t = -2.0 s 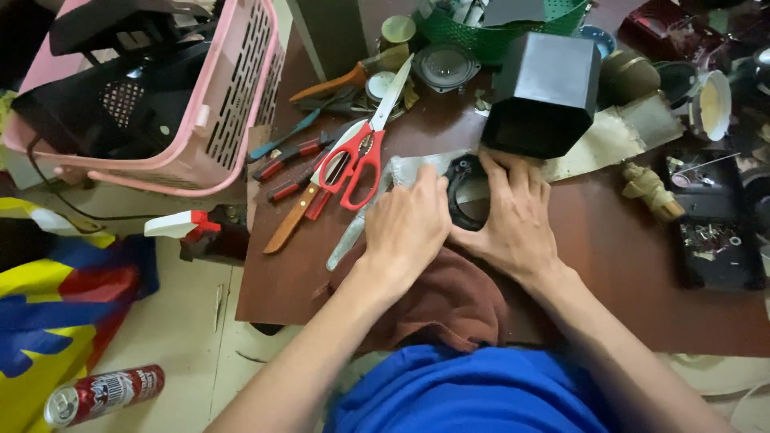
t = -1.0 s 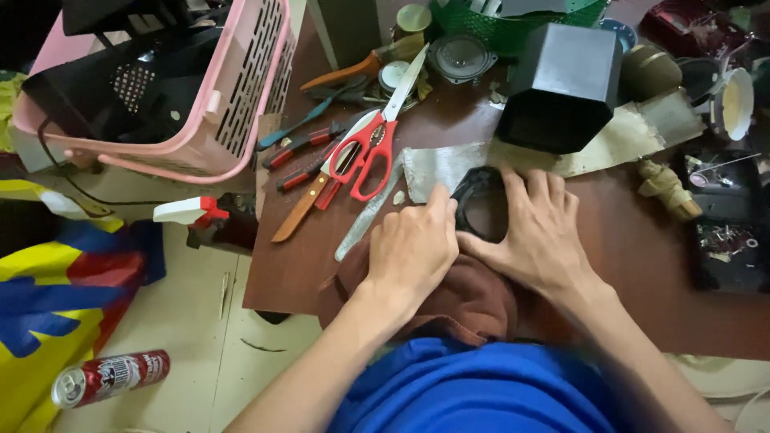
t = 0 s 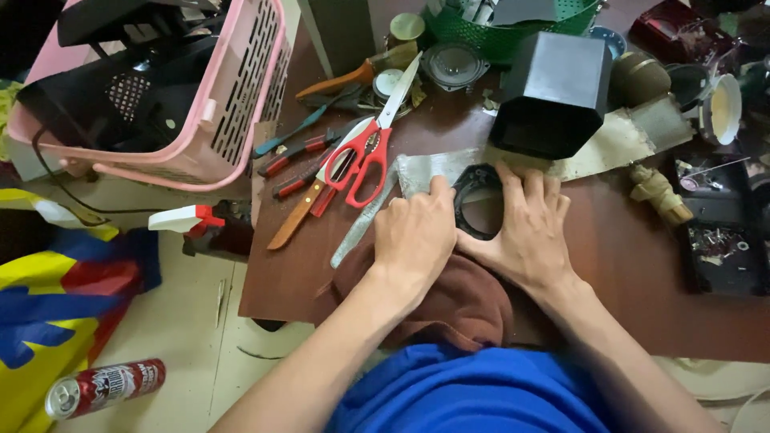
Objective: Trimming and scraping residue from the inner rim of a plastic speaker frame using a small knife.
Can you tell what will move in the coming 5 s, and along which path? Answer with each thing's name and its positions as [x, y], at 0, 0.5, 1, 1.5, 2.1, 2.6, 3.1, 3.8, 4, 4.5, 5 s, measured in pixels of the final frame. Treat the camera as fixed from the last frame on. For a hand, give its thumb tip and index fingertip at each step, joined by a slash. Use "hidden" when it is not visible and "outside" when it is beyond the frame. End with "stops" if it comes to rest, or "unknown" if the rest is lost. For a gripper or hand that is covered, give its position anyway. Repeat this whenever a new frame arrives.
left hand: [449, 197]/[436, 200] [455, 195]/[442, 201] [454, 193]/[438, 206] [463, 200]/[447, 216] [458, 193]/[439, 204] [455, 202]/[440, 210] [455, 197]/[440, 211] [459, 194]/[439, 207] [455, 197]/[438, 213] [466, 198]/[448, 210] [452, 198]/[440, 199]
right hand: [449, 240]/[498, 165] [450, 238]/[498, 166] [448, 231]/[498, 164] [455, 225]/[499, 163] [446, 235]/[500, 164] [450, 239]/[499, 164] stops

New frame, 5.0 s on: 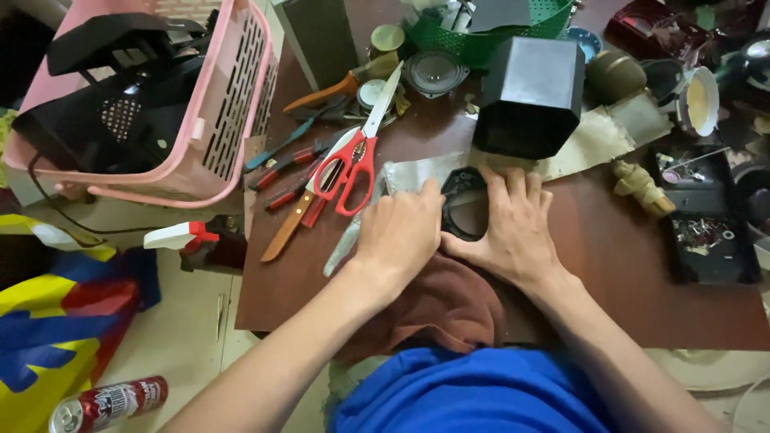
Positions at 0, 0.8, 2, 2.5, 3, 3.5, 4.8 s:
left hand: [438, 203]/[427, 204] [440, 205]/[429, 207] [450, 220]/[444, 212] [434, 197]/[427, 208] [444, 191]/[438, 196] [429, 202]/[427, 218] [446, 201]/[439, 208]

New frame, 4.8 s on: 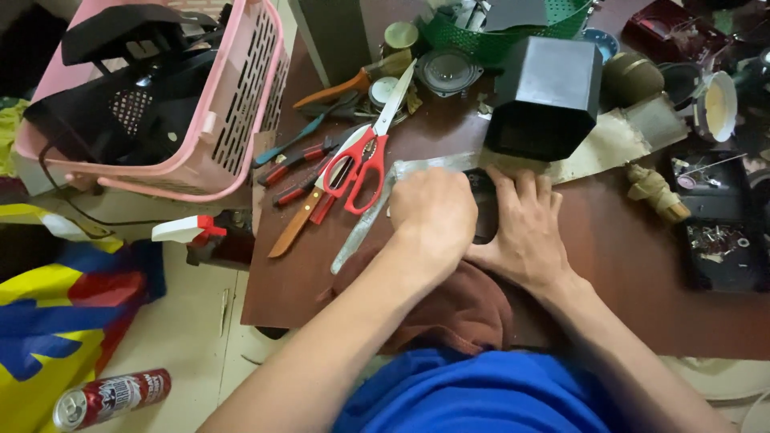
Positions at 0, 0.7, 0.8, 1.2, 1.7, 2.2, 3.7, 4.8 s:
left hand: [457, 201]/[449, 208] [421, 193]/[424, 201] [420, 198]/[425, 205] [434, 203]/[428, 217] [475, 212]/[431, 212] [477, 205]/[439, 209] [468, 198]/[437, 209] [462, 203]/[446, 216]
right hand: [455, 253]/[491, 172] [466, 265]/[490, 173] [461, 244]/[499, 168] [456, 238]/[519, 158] [470, 225]/[517, 173] [477, 215]/[516, 184] [465, 218]/[517, 190] [467, 225]/[517, 191]

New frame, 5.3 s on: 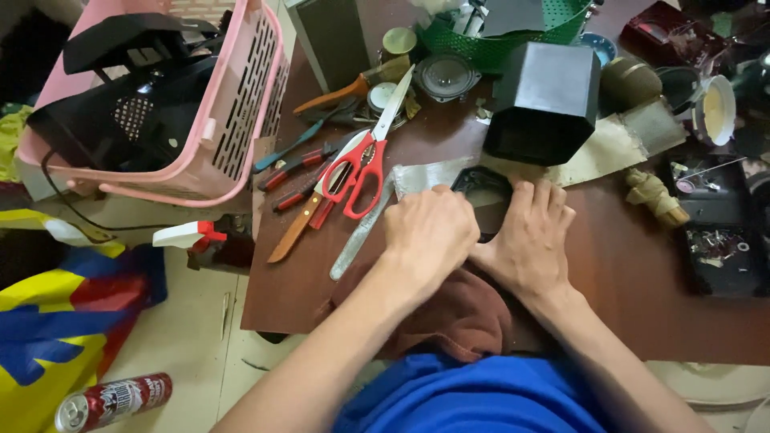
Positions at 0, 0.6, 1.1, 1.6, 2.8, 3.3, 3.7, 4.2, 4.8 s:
left hand: [460, 199]/[443, 215] [447, 202]/[444, 197] [443, 197]/[438, 215] [450, 202]/[440, 216] [447, 197]/[442, 211] [444, 192]/[432, 197] [425, 188]/[427, 201] [430, 207]/[427, 230] [457, 231]/[438, 219]
right hand: [468, 228]/[513, 189] [456, 244]/[513, 188] [447, 246]/[513, 186] [451, 243]/[514, 185] [449, 244]/[512, 182] [448, 245]/[513, 184] [462, 254]/[503, 170] [456, 246]/[494, 163] [453, 229]/[497, 172]

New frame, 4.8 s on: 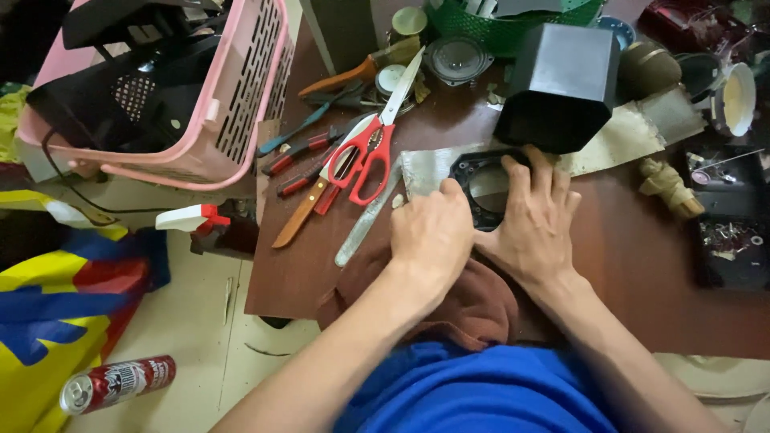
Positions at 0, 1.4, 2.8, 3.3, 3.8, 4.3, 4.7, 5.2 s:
left hand: [465, 219]/[445, 206] [478, 193]/[464, 210] [452, 186]/[457, 200] [453, 186]/[457, 206] [462, 214]/[449, 198] [452, 180]/[441, 189] [456, 185]/[453, 197] [456, 184]/[457, 197]
right hand: [461, 217]/[507, 158] [486, 195]/[522, 178] [452, 217]/[520, 174] [450, 212]/[519, 170] [456, 219]/[520, 173] [458, 216]/[519, 170] [454, 215]/[519, 171] [450, 216]/[518, 172]

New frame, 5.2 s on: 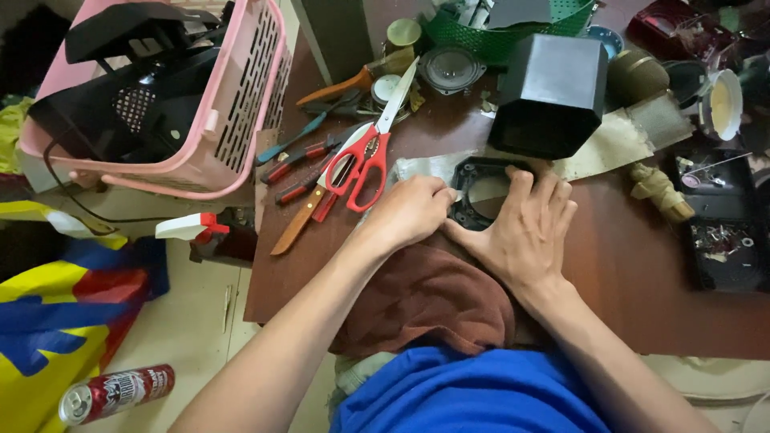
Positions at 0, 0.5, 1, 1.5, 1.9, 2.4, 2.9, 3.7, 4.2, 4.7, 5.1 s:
left hand: [451, 191]/[452, 203] [455, 190]/[442, 193] [462, 198]/[461, 202] [452, 191]/[450, 200] [455, 193]/[454, 200] [457, 194]/[451, 206] [451, 201]/[442, 200] [475, 190]/[454, 210] [483, 200]/[445, 209] [480, 201]/[451, 215] [453, 194]/[434, 214]
right hand: [446, 222]/[511, 179] [450, 226]/[513, 179] [467, 216]/[512, 178] [451, 220]/[514, 179] [452, 223]/[513, 179] [452, 222]/[511, 178] [452, 226]/[513, 178] [482, 201]/[512, 180] [485, 202]/[513, 178] [482, 203]/[512, 179] [459, 224]/[512, 178]

